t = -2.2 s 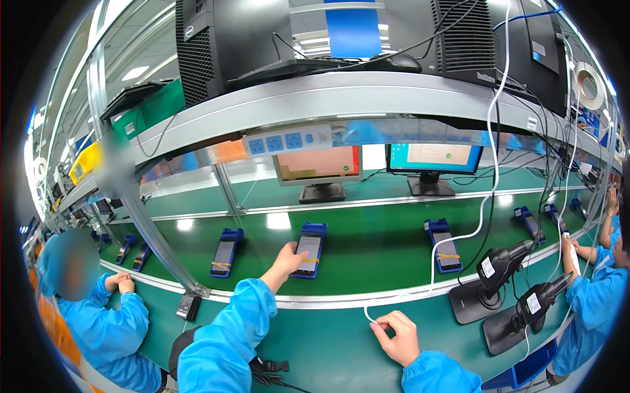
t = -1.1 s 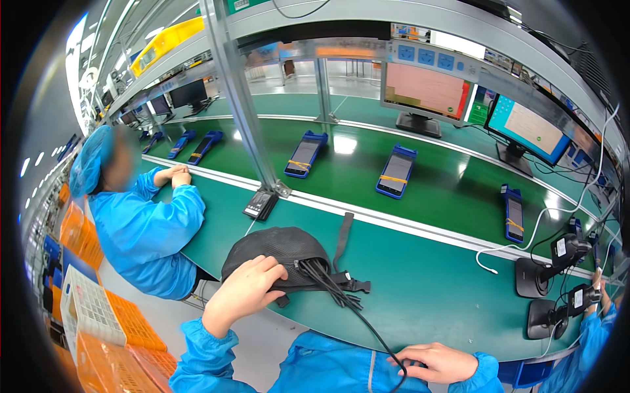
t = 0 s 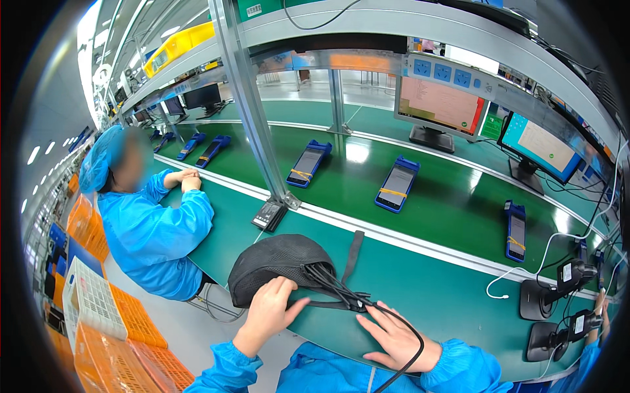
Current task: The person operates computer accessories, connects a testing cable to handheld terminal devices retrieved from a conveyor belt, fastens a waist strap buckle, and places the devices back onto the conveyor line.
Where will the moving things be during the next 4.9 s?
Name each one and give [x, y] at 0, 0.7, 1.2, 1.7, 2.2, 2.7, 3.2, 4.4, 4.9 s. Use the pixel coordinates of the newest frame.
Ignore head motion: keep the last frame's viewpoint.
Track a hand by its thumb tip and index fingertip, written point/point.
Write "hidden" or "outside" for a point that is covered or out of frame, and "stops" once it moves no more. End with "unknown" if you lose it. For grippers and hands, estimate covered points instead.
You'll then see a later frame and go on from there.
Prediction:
black waist bag with buckle strap: [282, 267] [276, 267] [271, 267] [266, 267] [279, 262] [283, 262] [236, 340] hidden hidden
left hand: [302, 300]/[294, 292] [262, 334]/[265, 342] [274, 338]/[277, 324] [309, 358]/[316, 352] [297, 277]/[328, 254] [292, 261]/[316, 252] [234, 316]/[258, 300] [287, 294]/[288, 286] [309, 244]/[307, 240]
right hand: [365, 356]/[361, 316] [351, 345]/[345, 334] [376, 355]/[372, 344] [354, 367]/[358, 351] outside outside/[414, 392] [395, 373]/[404, 374] [427, 323]/[423, 337] [442, 336]/[436, 348]

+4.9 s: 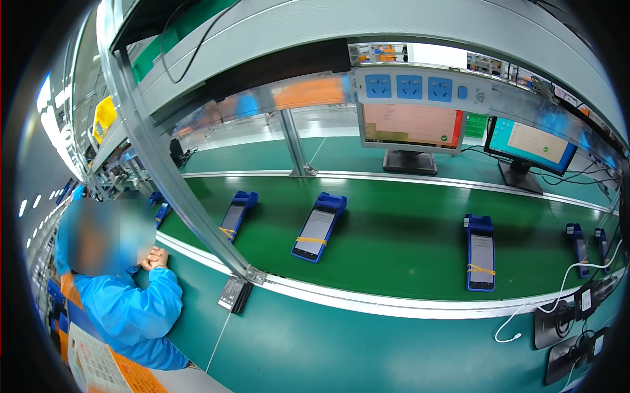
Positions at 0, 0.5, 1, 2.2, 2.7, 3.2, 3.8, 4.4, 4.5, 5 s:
left hand: [291, 304]/[288, 298] [291, 326]/[289, 321] outside outside outside outside outside outside outside outside
right hand: [450, 379]/[445, 392] outside outside outside outside outside outside outside outside outside

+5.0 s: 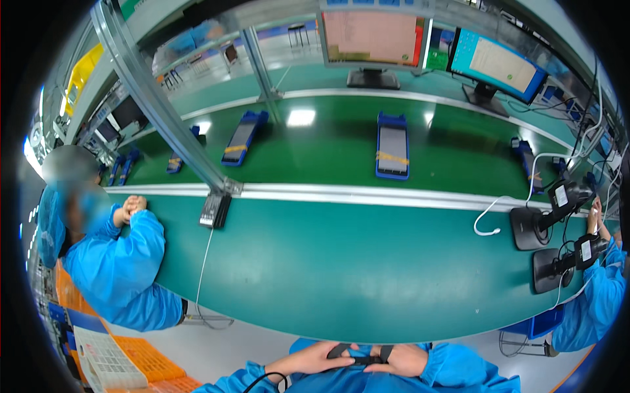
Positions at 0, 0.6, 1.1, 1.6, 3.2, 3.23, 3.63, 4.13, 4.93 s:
white testing cable: [572, 157] [572, 157] [572, 157] [572, 157] [595, 118] [594, 118] [600, 121] [596, 147] [593, 141]
blue handheld terminal: [392, 146] [392, 146] [392, 146] [392, 146] [355, 144] [355, 144] [404, 166] [465, 244] [460, 245]
left hand: [352, 360]/[355, 349] [272, 351]/[295, 343] [393, 349]/[396, 340] outside [353, 157]/[333, 142] [354, 157]/[334, 141] [381, 183]/[374, 161] [416, 249]/[421, 229] [421, 250]/[429, 228]
right hand: [366, 372]/[374, 360] [435, 359]/[432, 347] [419, 360]/[430, 346] [418, 333]/[421, 324] [492, 247]/[488, 235] [491, 248]/[487, 238] [480, 211]/[486, 209] [443, 236]/[445, 229] [447, 228]/[449, 225]

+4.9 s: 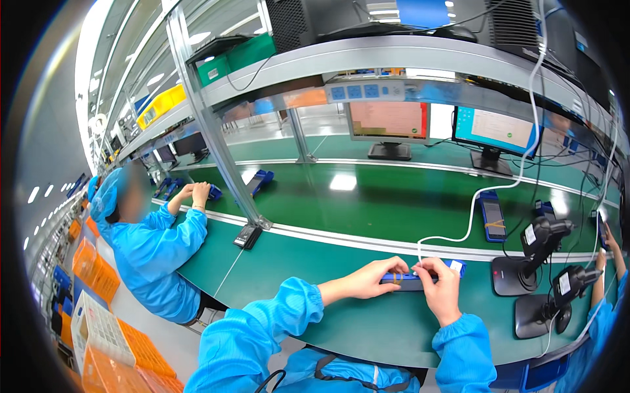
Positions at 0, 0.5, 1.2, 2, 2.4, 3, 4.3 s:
white testing cable: [523, 165] [527, 146] [526, 139] [534, 125] [537, 130] [539, 168] [544, 144]
blue handheld terminal: [421, 279] [418, 282] [419, 285] [421, 280] [420, 283] [466, 273] [406, 305]
blue handheld terminal: [492, 215] [492, 215] [492, 215] [476, 214] [451, 213] [405, 230] [417, 266]
left hand: [398, 288]/[406, 270] [394, 294]/[403, 278] [417, 244]/[418, 237] [479, 234]/[467, 229] [445, 221]/[441, 218] [383, 251]/[385, 244] [397, 276]/[407, 265]
right hand: [417, 269]/[420, 266] [424, 271]/[424, 269] [414, 285]/[414, 279] [409, 284]/[411, 278] [388, 298]/[410, 278] [441, 280]/[459, 267] [376, 312]/[397, 303]

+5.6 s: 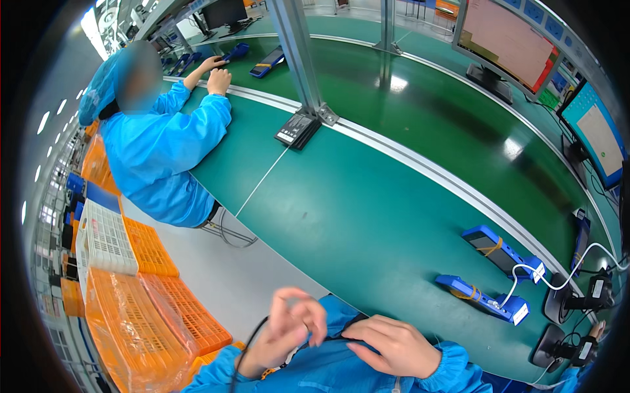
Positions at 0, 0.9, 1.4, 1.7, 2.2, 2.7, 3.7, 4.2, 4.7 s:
left hand: [305, 323]/[313, 289] [74, 270]/[79, 266] [511, 247]/[537, 218] [386, 312]/[380, 310] [323, 321]/[325, 315] [313, 321]/[317, 315] [303, 323]/[309, 317] [467, 310]/[487, 279] [452, 301]/[456, 293]
right hand: [353, 347]/[347, 334] [281, 330]/[267, 328] [282, 327]/[270, 325] [319, 337]/[303, 325] [406, 390]/[402, 385] [415, 379]/[410, 372] [422, 380]/[419, 370] [486, 319]/[503, 307] [479, 306]/[484, 304]

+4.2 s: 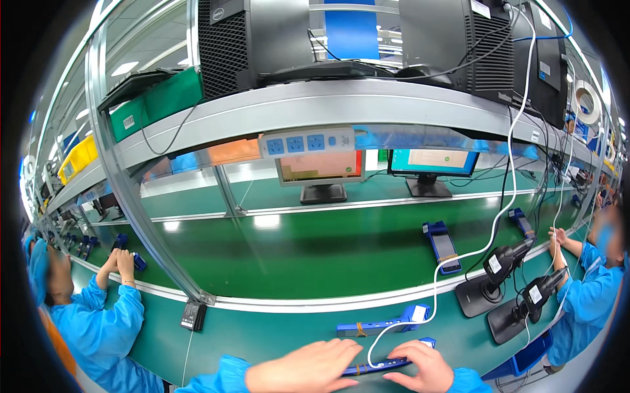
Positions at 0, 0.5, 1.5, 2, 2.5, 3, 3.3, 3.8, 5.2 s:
white testing cable: [514, 192] [519, 191] [505, 194] [519, 189] [507, 197] [499, 189] [508, 189] [492, 201] [520, 183]
blue handheld terminal: [388, 362] [391, 360] [304, 266] [304, 261] [299, 259] [288, 260] stops
blue handheld terminal: [385, 324] [385, 324] [380, 326] [382, 326] [382, 325] [401, 318] [416, 309] [433, 302] [409, 324]
blue handheld terminal: [442, 247] [442, 247] [442, 247] [442, 247] [442, 247] [442, 247] [423, 248] [402, 258] [353, 283]
left hand: [359, 380]/[361, 354] [369, 375]/[370, 368] [295, 287]/[295, 270] [304, 264]/[300, 261] [306, 257]/[299, 241] [410, 273]/[404, 270] [417, 263]/[398, 262] [363, 273]/[361, 269] [337, 310]/[335, 304]
right hand: [387, 374]/[393, 359] [380, 368]/[382, 365] [376, 322]/[380, 319] [377, 328]/[379, 324] [369, 331]/[372, 324] [379, 335]/[388, 316] [394, 322]/[403, 302] [410, 313]/[422, 295] [391, 342]/[400, 323]

